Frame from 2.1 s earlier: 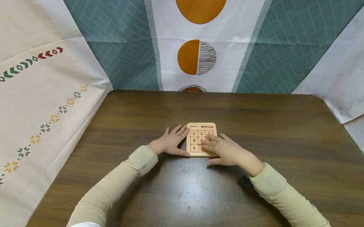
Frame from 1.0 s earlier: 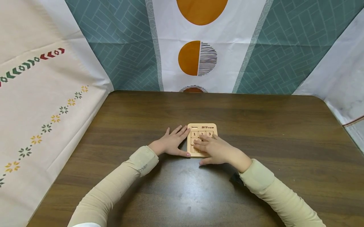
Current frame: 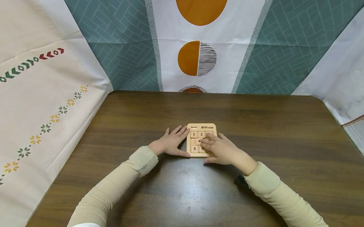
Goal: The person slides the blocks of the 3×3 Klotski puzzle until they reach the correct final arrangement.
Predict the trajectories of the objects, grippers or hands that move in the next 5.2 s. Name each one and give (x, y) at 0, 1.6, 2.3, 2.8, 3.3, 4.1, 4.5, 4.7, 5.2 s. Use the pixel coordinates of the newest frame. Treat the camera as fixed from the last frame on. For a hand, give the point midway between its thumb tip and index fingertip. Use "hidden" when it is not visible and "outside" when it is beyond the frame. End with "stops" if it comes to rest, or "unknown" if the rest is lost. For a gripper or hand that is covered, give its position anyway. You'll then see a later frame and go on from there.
wooden number 6 tile: (202, 149) (202, 149) (202, 149) (202, 149) (202, 149) (209, 149) stops
wooden number 7 tile: hidden hidden (211, 149) (210, 146) (210, 144) stops

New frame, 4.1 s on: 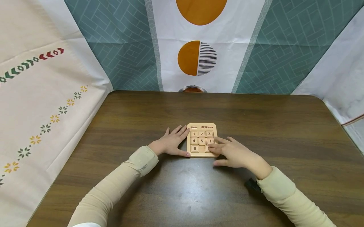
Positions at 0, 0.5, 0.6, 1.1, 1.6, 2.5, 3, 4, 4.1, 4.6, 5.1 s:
wooden number 5 tile: (202, 141) (202, 141) (202, 142) (202, 148) (202, 148) (202, 148) (202, 148) (202, 141) stops
wooden number 7 tile: (210, 141) (210, 141) (210, 141) (210, 141) (203, 140) (202, 141) (205, 140) hidden hidden hidden hidden
right hand: (209, 157) (203, 153) (203, 155) (209, 151) (202, 151) (209, 157) (205, 151) (200, 152) (196, 158) (202, 157) (200, 159)

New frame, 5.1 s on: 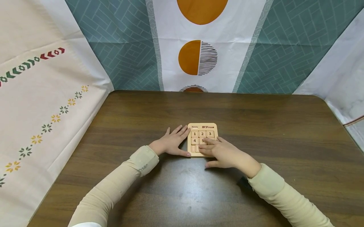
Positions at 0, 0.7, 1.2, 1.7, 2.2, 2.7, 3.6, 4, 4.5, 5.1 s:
wooden number 4 tile: (195, 141) (196, 149) stops
wooden number 6 tile: (211, 149) (211, 149) (211, 149) (211, 149) (211, 145) (211, 142) (211, 141) (211, 141) (211, 141) (203, 141)
wooden number 7 tile: hidden (211, 141) (211, 141) (211, 141) (203, 141) (203, 141) (203, 141) (204, 149) stops
wooden number 8 tile: (200, 148) hidden hidden (208, 148) stops
right hand: (200, 159) (196, 161) (199, 153) (205, 151) (203, 152) (210, 150) (205, 154) (205, 161) (211, 151) (205, 151)

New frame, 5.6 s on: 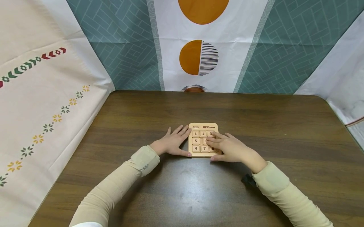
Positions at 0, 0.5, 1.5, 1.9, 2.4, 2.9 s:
wooden number 4 tile: (196, 148) (196, 148) (196, 147) (196, 141) stops
wooden number 7 tile: (204, 148) (204, 148) (204, 148) (204, 148) (203, 148) (196, 148)
right hand: (207, 151) (203, 150) (197, 157) (197, 152) (205, 161) unknown

